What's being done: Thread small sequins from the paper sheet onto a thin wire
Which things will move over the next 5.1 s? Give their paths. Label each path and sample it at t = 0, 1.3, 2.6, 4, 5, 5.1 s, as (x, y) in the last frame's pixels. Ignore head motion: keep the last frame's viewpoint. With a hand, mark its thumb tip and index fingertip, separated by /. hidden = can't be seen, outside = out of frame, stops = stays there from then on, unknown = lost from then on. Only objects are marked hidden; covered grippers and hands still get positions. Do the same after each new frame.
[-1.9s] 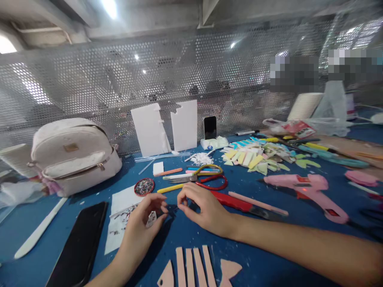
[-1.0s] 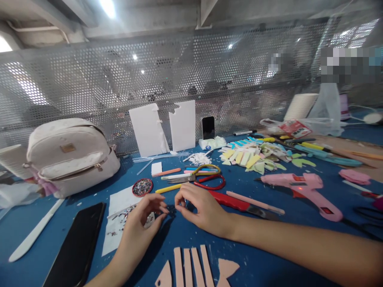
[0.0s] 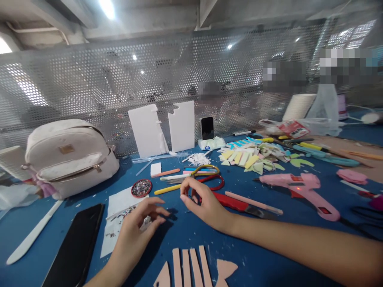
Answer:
thin wire: hidden (171, 212) (170, 219) stops
right hand: (182, 195)/(182, 197) (177, 207)/(180, 210) (179, 211)/(180, 215) (179, 212)/(181, 216) (179, 215)/(180, 218) (179, 215)/(180, 219)

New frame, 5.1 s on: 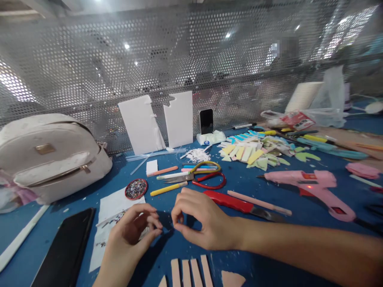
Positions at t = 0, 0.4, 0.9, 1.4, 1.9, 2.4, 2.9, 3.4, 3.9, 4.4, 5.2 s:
left hand: (161, 224)/(154, 212) (160, 225)/(155, 212) (161, 224)/(154, 211) (160, 224)/(154, 211) (158, 225)/(154, 212) (159, 224)/(153, 211) (159, 225)/(155, 212) (166, 231)/(160, 216) (167, 235)/(165, 223) (163, 236)/(173, 236) (172, 206)/(172, 209)
right hand: (177, 223)/(178, 228) (177, 224)/(178, 228) (177, 224)/(178, 228) (177, 222)/(178, 227) (178, 219)/(179, 224) (178, 220)/(180, 225) (177, 218)/(179, 222) (174, 228)/(171, 230) (174, 220)/(177, 225) (178, 208)/(176, 215) (181, 190)/(181, 195)

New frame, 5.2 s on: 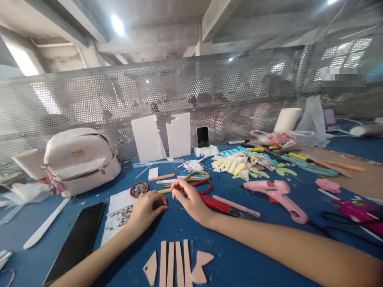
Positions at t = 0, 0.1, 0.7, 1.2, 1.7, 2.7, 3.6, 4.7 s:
thin wire: hidden hidden hidden (164, 214) (162, 220) (162, 218) (162, 217) (161, 229)
left hand: (166, 204)/(166, 207) (167, 203)/(167, 207) (165, 203)/(164, 207) (160, 218)/(160, 213) (156, 221)/(153, 212) (155, 219)/(153, 210) (155, 221)/(155, 208) (160, 225)/(158, 219)
right hand: (173, 189)/(173, 193) (172, 190)/(172, 193) (169, 197)/(170, 199) (167, 205)/(169, 206) (166, 217)/(169, 217) (169, 215)/(170, 214) (169, 212)/(171, 213) (161, 225)/(163, 228)

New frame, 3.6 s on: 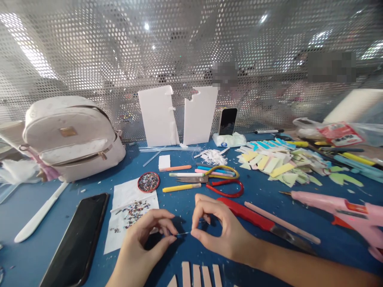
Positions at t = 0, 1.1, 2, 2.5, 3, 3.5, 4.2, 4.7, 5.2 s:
thin wire: (184, 234) (184, 252) (184, 240) (207, 218) hidden hidden hidden hidden (181, 230)
left hand: (172, 233)/(173, 217) (180, 243)/(177, 234) (176, 237)/(184, 241) (184, 209)/(186, 210) (186, 205)/(186, 210) (189, 210)/(190, 212) (180, 216)/(186, 220) (171, 238)/(173, 243) (168, 227)/(167, 226)
right hand: (194, 229)/(198, 233) (184, 250)/(187, 253) (186, 235)/(188, 241) (201, 198)/(202, 205) (202, 202)/(202, 209) (201, 203)/(201, 210) (201, 204)/(201, 209) (195, 210)/(197, 216) (195, 222)/(197, 227)

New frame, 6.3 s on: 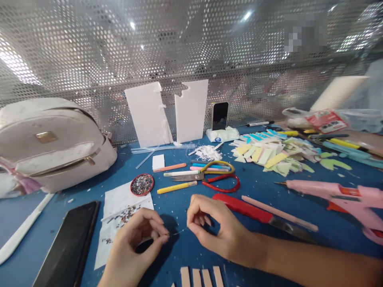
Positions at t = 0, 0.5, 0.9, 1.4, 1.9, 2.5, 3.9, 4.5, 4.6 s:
thin wire: (176, 234) (176, 233) (177, 232) (177, 234) (177, 233) (178, 235) (176, 245) (179, 245) (179, 245)
left hand: (165, 231)/(162, 227) (165, 230)/(162, 227) (166, 231)/(163, 227) (165, 232)/(163, 225) (166, 232)/(163, 225) (167, 234)/(166, 225) (170, 238)/(170, 230) (172, 253)/(173, 253) (170, 269)/(170, 274)
right hand: (192, 223)/(192, 229) (192, 223)/(192, 229) (192, 222)/(193, 228) (191, 223)/(192, 230) (191, 223)/(193, 230) (191, 224)/(191, 230) (178, 249)/(178, 244) (181, 242)/(181, 236) (181, 242)/(182, 233)

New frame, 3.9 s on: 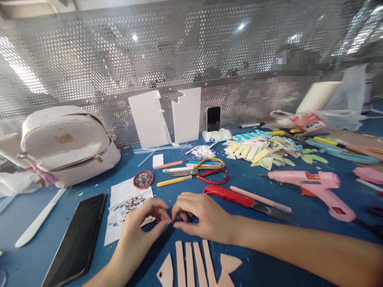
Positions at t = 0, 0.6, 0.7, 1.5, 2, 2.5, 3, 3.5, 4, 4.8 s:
thin wire: (172, 222) (174, 220) (174, 219) (175, 220) (172, 213) (171, 217) (173, 225) (173, 223) (173, 224) (173, 228)
left hand: (167, 218)/(168, 211) (169, 230)/(170, 230) (167, 243)/(168, 246) (166, 223)/(166, 226) (171, 216)/(169, 210) (166, 217)/(166, 208) (166, 221)/(165, 210) (166, 221)/(165, 207) (165, 221)/(164, 207) (168, 224)/(170, 230)
right hand: (174, 225)/(174, 221) (175, 216)/(176, 214) (175, 215)/(177, 213) (173, 208)/(171, 197) (172, 211)/(173, 207) (175, 213)/(172, 216) (177, 224)/(177, 216) (177, 225)/(178, 218) (177, 225)/(178, 219) (174, 228)/(173, 225)

